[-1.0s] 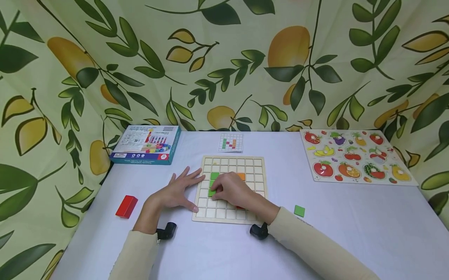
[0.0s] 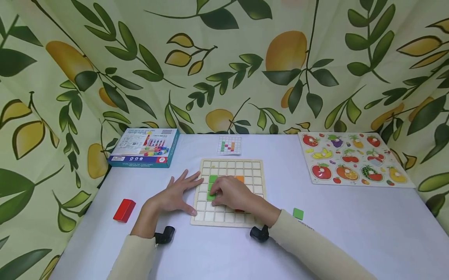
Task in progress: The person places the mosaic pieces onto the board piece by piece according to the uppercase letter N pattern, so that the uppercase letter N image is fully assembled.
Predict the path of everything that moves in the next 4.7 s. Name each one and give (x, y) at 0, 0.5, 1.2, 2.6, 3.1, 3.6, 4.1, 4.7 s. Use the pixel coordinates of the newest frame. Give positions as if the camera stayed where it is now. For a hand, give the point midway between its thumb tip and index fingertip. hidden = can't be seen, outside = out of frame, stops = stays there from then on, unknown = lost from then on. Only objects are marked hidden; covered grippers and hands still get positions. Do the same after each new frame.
green square mosaic tile: (298, 214) (298, 214) (298, 214) (298, 214) (298, 214) (299, 210) (288, 205) (254, 206)
right hand: (212, 203) (227, 194) (279, 190) (297, 216) (296, 217) (297, 213) (289, 208) (256, 212)

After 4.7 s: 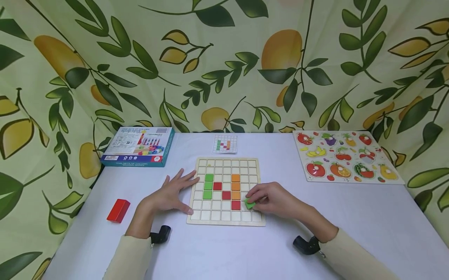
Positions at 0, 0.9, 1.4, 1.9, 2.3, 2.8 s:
green square mosaic tile: (250, 205) (211, 205) (206, 204) stops
right hand: (252, 210) (211, 210) (206, 211) stops

